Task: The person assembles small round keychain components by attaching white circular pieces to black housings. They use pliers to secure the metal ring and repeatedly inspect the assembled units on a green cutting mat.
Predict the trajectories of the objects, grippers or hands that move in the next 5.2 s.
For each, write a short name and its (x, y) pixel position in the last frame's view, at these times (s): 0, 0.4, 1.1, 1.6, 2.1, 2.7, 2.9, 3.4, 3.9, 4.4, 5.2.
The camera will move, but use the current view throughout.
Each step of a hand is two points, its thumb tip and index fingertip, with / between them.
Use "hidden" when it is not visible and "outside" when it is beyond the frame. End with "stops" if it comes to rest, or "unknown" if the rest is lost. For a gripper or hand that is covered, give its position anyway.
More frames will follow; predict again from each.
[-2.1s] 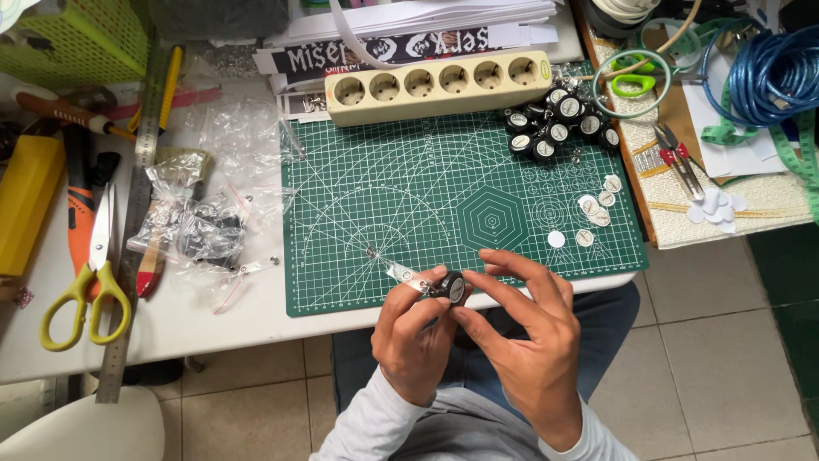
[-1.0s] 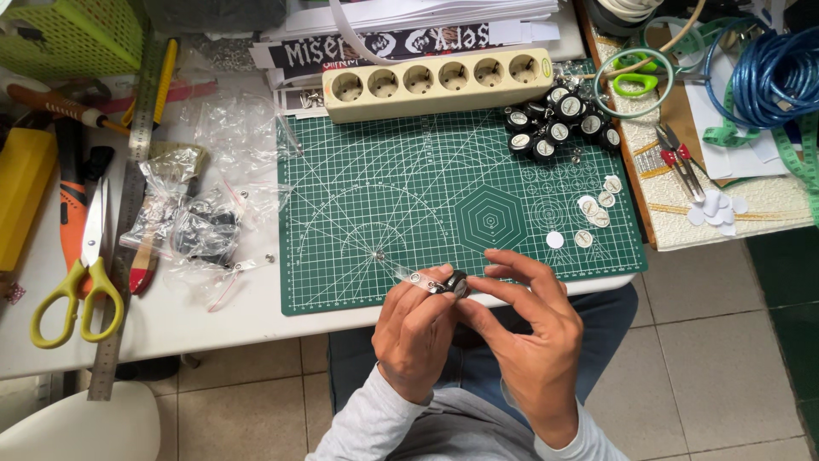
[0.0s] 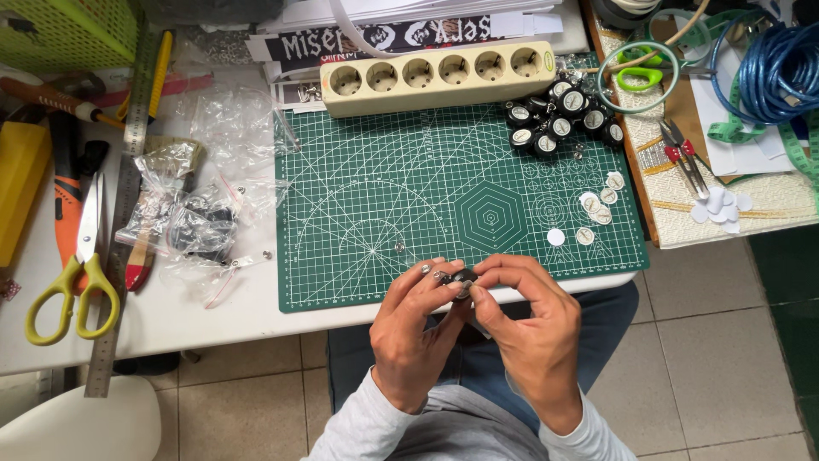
black round badge reel: (463, 279) (463, 276) (462, 272) (460, 272) (459, 272) (457, 271) (457, 271) (456, 270) (455, 271) (453, 271) (441, 269)
left hand: (468, 298)/(454, 281) (468, 295)/(453, 276) (464, 289)/(449, 272) (461, 288)/(447, 271) (461, 289)/(447, 271) (461, 288)/(446, 269) (460, 286)/(445, 269) (459, 285)/(444, 269) (456, 285)/(443, 268) (457, 286)/(442, 267) (451, 287)/(442, 251)
right hand: (473, 290)/(477, 283) (469, 290)/(479, 284) (467, 288)/(475, 285) (466, 289)/(475, 284) (463, 291)/(474, 284) (461, 292)/(472, 286) (458, 294)/(471, 287) (457, 296)/(469, 290) (457, 297)/(469, 291) (457, 299)/(467, 293) (490, 279)/(483, 283)

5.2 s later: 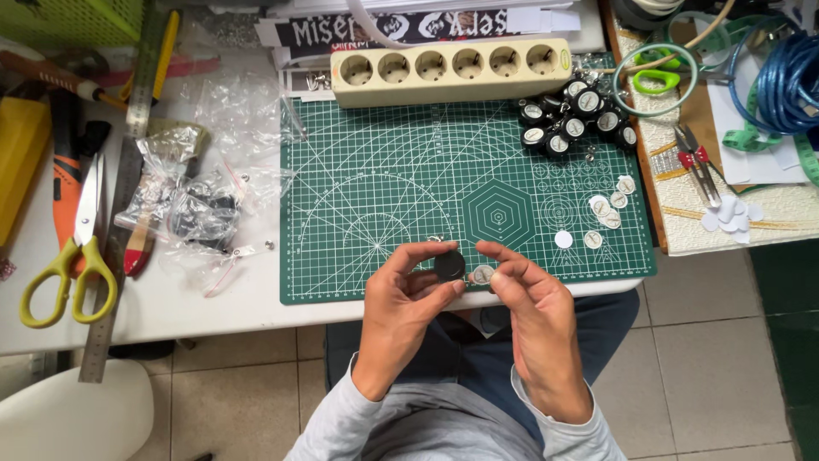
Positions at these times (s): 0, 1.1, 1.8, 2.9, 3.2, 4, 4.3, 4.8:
white round logo sticker: (482, 274) (461, 271) stops
left hand: (459, 284)/(450, 247) (434, 260)/(441, 222) (443, 262)/(451, 225) (453, 275)/(449, 228) stops
right hand: (498, 278)/(491, 280) (481, 277)/(473, 278) stops

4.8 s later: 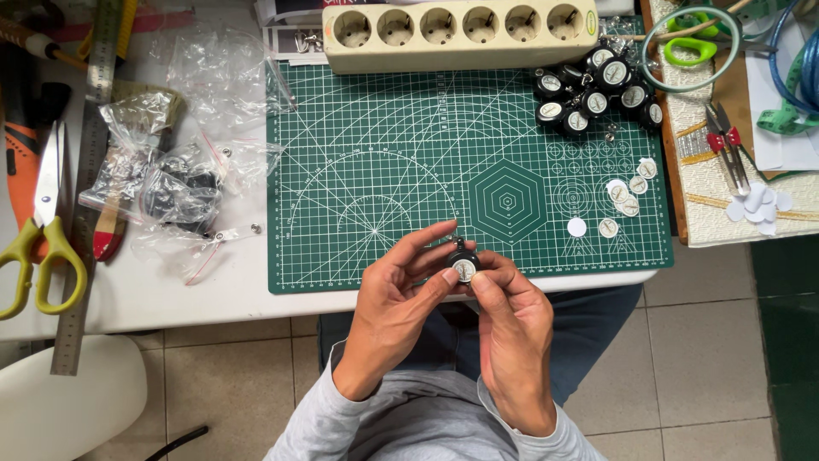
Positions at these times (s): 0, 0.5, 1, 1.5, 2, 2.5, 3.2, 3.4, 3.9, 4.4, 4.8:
black round badge reel: (462, 265) (463, 265) (462, 265) (459, 266) (458, 266) (457, 264) (457, 264) (457, 263) (459, 257) (459, 188) (472, 158)
white round logo sticker: (463, 270) (464, 270) (463, 269) (459, 270) (459, 270) (458, 268) (456, 267) (457, 267) (458, 263) (458, 192) (471, 160)
left hand: (455, 273)/(456, 223) (456, 273)/(457, 224) (454, 273)/(449, 219) (447, 270)/(440, 222) (447, 271)/(441, 224) (445, 268)/(439, 224) (443, 267)/(438, 222) (445, 269)/(438, 222) (450, 264)/(443, 219) (446, 185)/(454, 148) (460, 176)/(473, 138)
right hand: (484, 279)/(474, 277) (483, 280)/(473, 279) (481, 281)/(473, 278) (479, 281)/(470, 273) (478, 281)/(470, 275) (478, 280)/(469, 272) (493, 269)/(482, 252) (468, 275)/(470, 238) (472, 258)/(463, 242) (479, 200)/(470, 169) (492, 170)/(481, 145)

